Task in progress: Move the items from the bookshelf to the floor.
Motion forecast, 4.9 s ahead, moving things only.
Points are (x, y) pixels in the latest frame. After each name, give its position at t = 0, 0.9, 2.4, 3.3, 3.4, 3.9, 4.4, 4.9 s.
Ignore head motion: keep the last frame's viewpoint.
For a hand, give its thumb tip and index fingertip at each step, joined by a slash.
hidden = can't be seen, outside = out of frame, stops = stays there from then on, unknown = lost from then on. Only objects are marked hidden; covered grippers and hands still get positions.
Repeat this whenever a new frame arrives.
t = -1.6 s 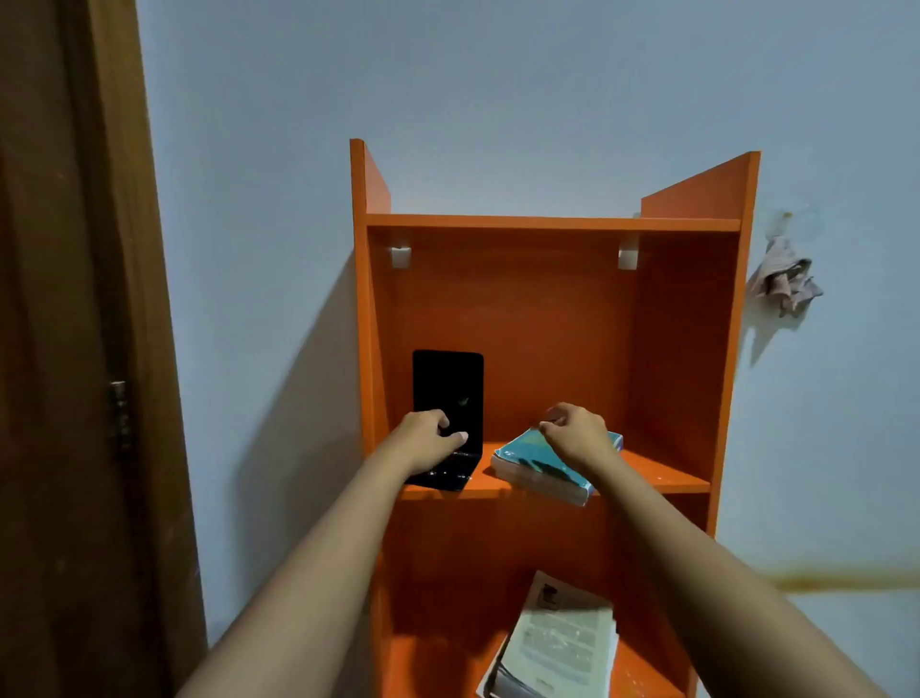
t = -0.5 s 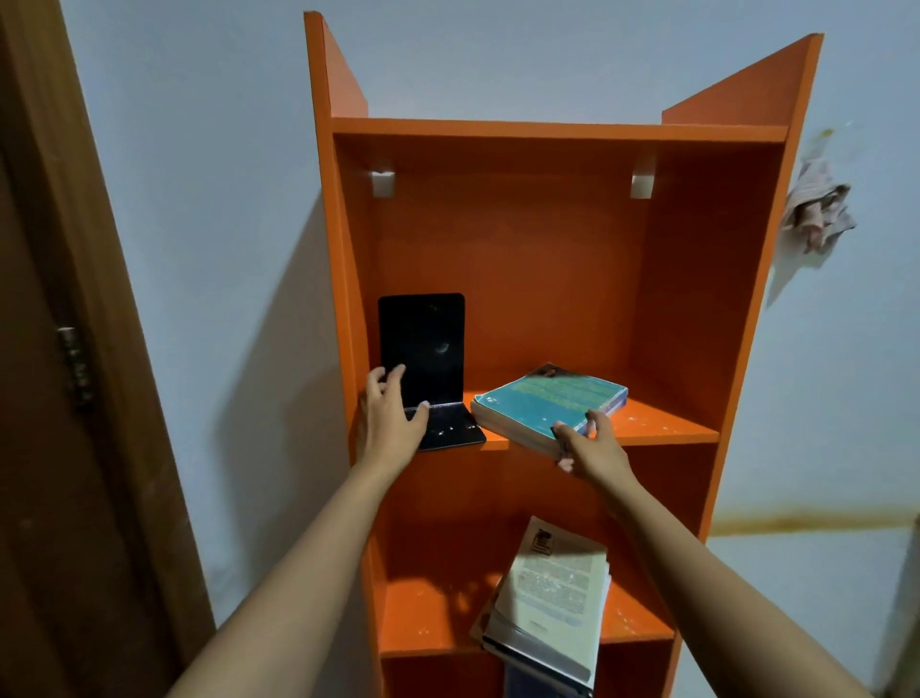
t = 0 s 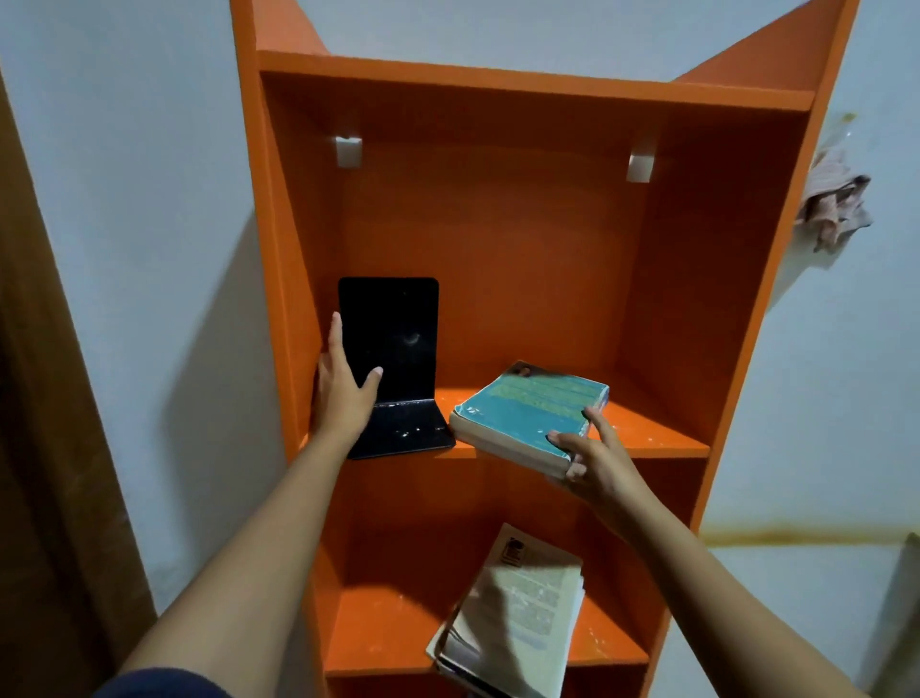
black metal bookend: (392, 366) outside outside outside outside outside outside outside
teal book: (529, 414) (476, 647) outside outside outside outside outside outside
left hand: (378, 367)/(330, 313) (122, 684)/(64, 589) outside outside outside outside outside outside
right hand: (548, 443)/(575, 405) outside/(550, 609) outside outside outside outside outside outside

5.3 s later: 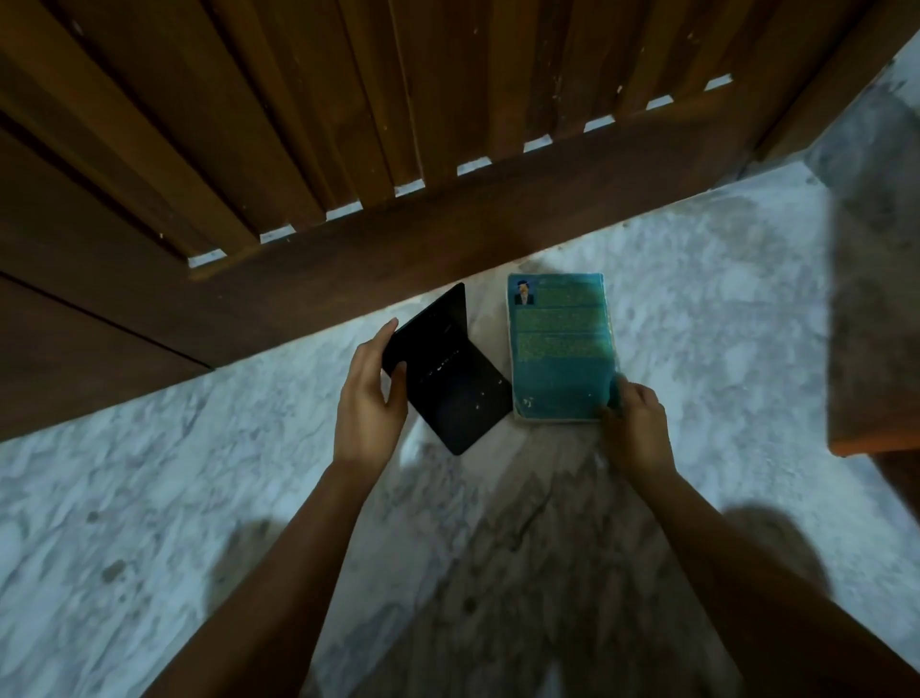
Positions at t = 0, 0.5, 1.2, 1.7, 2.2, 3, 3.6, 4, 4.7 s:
black metal bookend: (444, 368) (456, 403) stops
teal book: (562, 347) (600, 337) stops
left hand: (400, 362)/(393, 320) (361, 209)/(355, 126) unknown
right hand: (604, 413)/(610, 378) (801, 282)/(777, 200) unknown

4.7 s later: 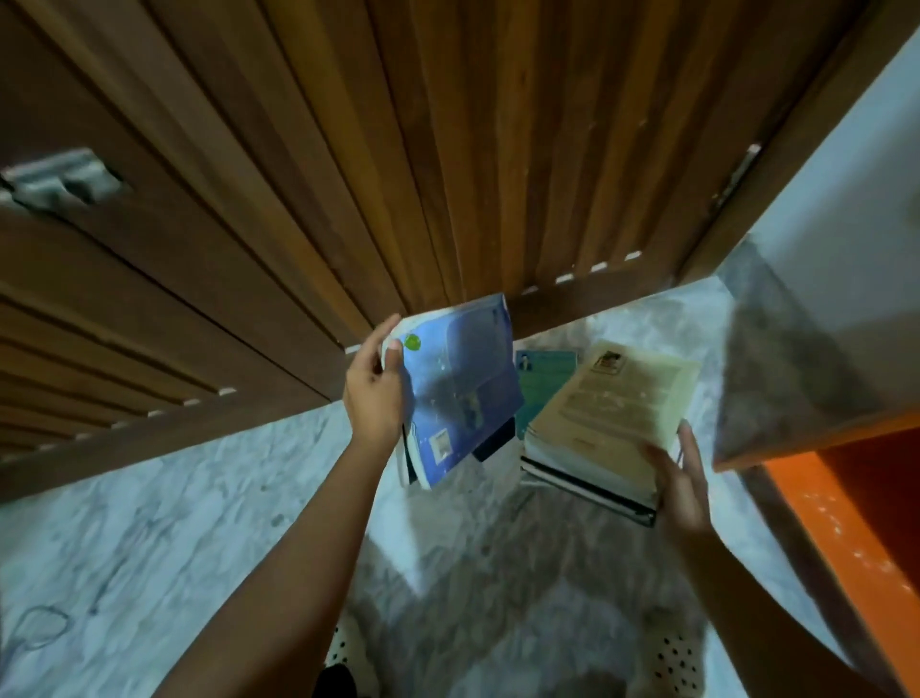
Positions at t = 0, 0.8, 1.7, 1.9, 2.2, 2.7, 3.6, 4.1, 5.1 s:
stack of books with cream cover: (611, 427) (537, 412) (541, 440) (532, 477) (532, 477) (532, 477) hidden hidden hidden
blue textbook: (456, 386) (440, 439) (496, 458) (527, 465) (562, 481) (547, 460) (533, 424) (653, 274) (653, 274)
left hand: (396, 339)/(401, 317) (370, 380)/(368, 364) (425, 380)/(420, 362) (449, 378)/(446, 360) (486, 389)/(478, 369) (504, 432)/(494, 425) (518, 413)/(503, 392) (528, 355)/(512, 331) unknown
right hand: (644, 444)/(660, 411) (566, 417)/(569, 399) (558, 427)/(570, 405) (551, 419)/(554, 403) (576, 418)/(599, 394) (584, 419)/(595, 390) (571, 401)/(584, 381) (599, 375)/(608, 355) unknown

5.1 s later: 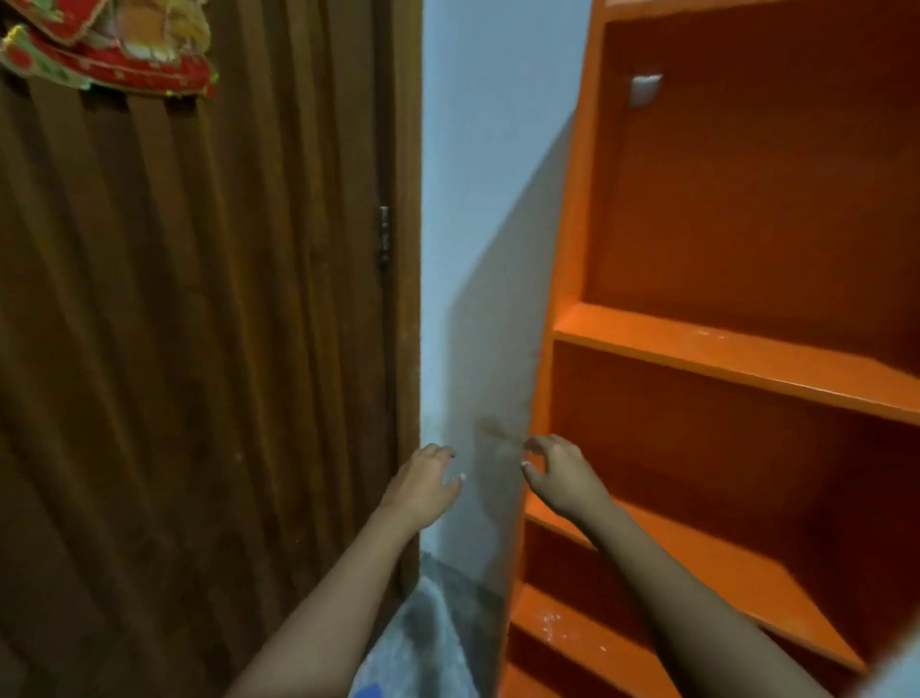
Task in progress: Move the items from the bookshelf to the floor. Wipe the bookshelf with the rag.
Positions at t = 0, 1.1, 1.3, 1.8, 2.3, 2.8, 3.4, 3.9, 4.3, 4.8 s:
pink checkered rag: hidden outside outside outside outside outside outside outside outside (797, 442)
left hand: (464, 467)/(454, 445) outside outside outside outside outside outside outside outside (862, 411)/(804, 339)
right hand: (524, 461)/(526, 446) outside outside outside outside outside outside outside outside (844, 411)/(801, 368)

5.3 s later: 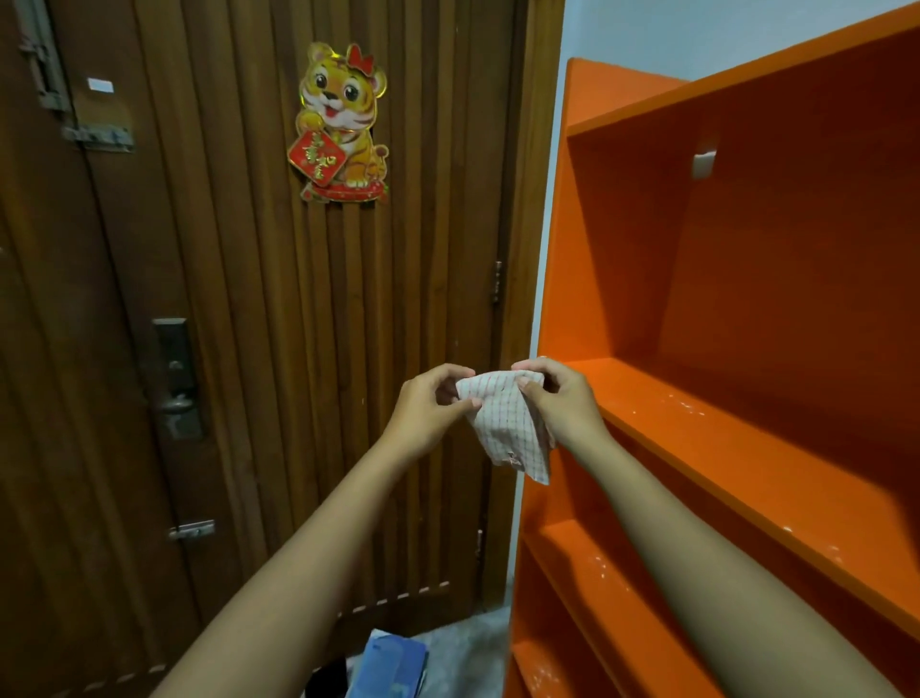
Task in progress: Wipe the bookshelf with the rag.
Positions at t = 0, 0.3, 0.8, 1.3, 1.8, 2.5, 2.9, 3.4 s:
pink checkered rag: (509, 419) (520, 385) (626, 324) (648, 322) (767, 479) (861, 590) (878, 607) (798, 474)
left hand: (482, 395)/(480, 375) (489, 354)/(487, 342) (595, 288)/(600, 282) (620, 276)/(627, 266) (730, 374)/(741, 367) (773, 449)/(795, 451) (655, 386)/(665, 384) (635, 379)/(646, 370)
right hand: (522, 373)/(511, 369) (533, 341)/(525, 337) (643, 280)/(633, 276) (676, 274)/(675, 269) (829, 383)/(819, 376) (866, 489)/(906, 522) (807, 474)/(899, 504) (741, 409)/(763, 426)

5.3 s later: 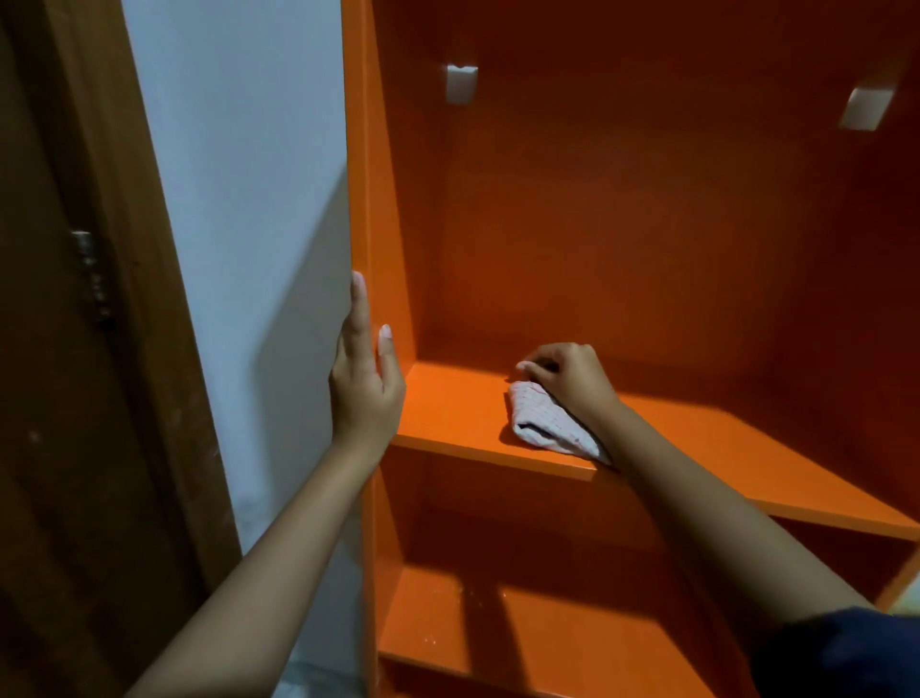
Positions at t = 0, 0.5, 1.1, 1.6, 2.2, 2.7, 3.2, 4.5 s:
pink checkered rag: (551, 422) (568, 407) (556, 368) (472, 408) (605, 494) (672, 690) outside (439, 676)
left hand: (388, 327)/(349, 272) (396, 334)/(357, 283) (397, 336)/(357, 284) (397, 341)/(358, 285) (393, 356)/(363, 288) (392, 550)/(360, 504) (385, 551)/(357, 520) (391, 564)/(378, 525)
right hand: (521, 364)/(520, 370) (531, 359)/(524, 348) (518, 358)/(526, 381) (454, 417)/(442, 389) (593, 512)/(591, 464) outside/(682, 674) (646, 696)/(667, 682) (404, 685)/(402, 677)

